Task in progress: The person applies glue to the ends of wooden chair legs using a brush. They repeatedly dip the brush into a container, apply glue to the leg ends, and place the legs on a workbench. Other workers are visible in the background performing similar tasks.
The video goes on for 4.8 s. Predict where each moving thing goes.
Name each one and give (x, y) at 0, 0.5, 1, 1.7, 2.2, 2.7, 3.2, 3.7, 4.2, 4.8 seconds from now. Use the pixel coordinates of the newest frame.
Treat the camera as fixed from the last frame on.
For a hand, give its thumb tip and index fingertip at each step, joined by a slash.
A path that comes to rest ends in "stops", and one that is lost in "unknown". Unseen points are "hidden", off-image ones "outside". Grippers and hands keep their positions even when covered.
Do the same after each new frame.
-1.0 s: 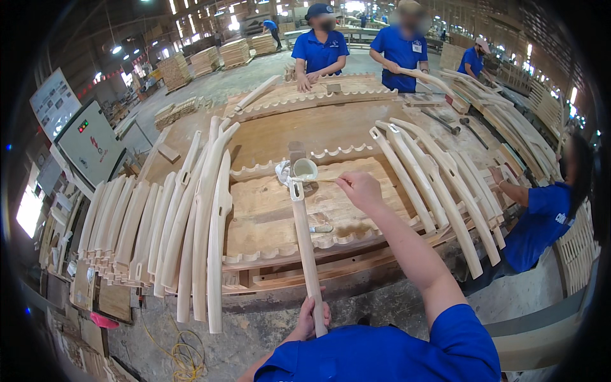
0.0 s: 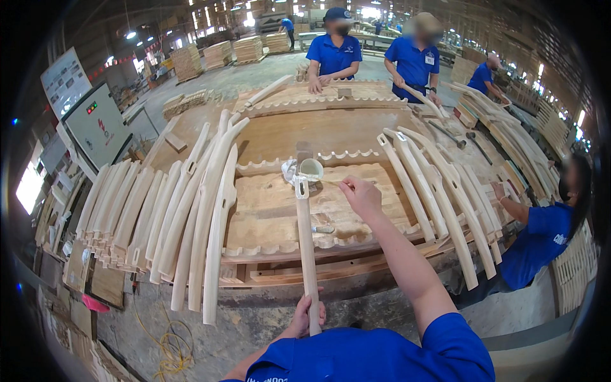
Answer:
thin wooden glue brush: (323, 181) (321, 179) (319, 183) (321, 191) (322, 195) (322, 196) (320, 190) (310, 170) (338, 182) (335, 186)
curved wooden chair leg: (307, 256) (308, 257) (306, 257) (307, 258) (308, 258) (306, 258) (304, 259) (294, 238) (301, 236) (302, 251)
left hand: (308, 296)/(321, 290) (308, 295)/(322, 290) (308, 295)/(321, 289) (308, 295)/(321, 290) (308, 295)/(322, 290) (307, 295)/(321, 289) (306, 297)/(320, 290) (309, 287)/(316, 283) (313, 298)/(313, 301) (322, 309)/(317, 300)
right hand: (341, 184)/(346, 186) (337, 181)/(341, 180) (335, 184)/(341, 183) (337, 190)/(342, 190) (337, 193)/(343, 196) (337, 194)/(343, 200) (335, 193)/(341, 197) (324, 180)/(327, 181) (347, 199)/(345, 188) (349, 206)/(344, 196)

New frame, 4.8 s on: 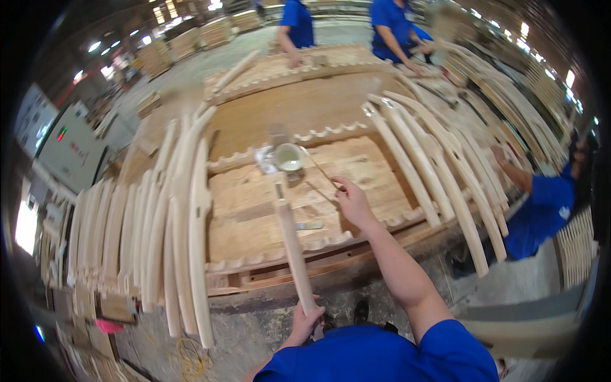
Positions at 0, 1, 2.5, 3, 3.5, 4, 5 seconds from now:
thin wooden glue brush: (322, 171) (316, 194) (328, 192) (328, 192) (328, 192) (328, 192) hidden
curved wooden chair leg: (293, 248) (185, 334) (486, 142) (477, 153) (475, 153) (475, 155) hidden
left hand: (323, 310)/(316, 299) (269, 351)/(251, 346) (397, 282)/(394, 265) (391, 293)/(391, 285) (396, 295)/(395, 291) (396, 294)/(394, 291) outside
right hand: (339, 193)/(333, 181) (321, 184)/(321, 179) (491, 214)/(496, 196) (485, 181)/(482, 178) (486, 183)/(492, 174) (481, 237)/(487, 231) (304, 353)/(304, 348)

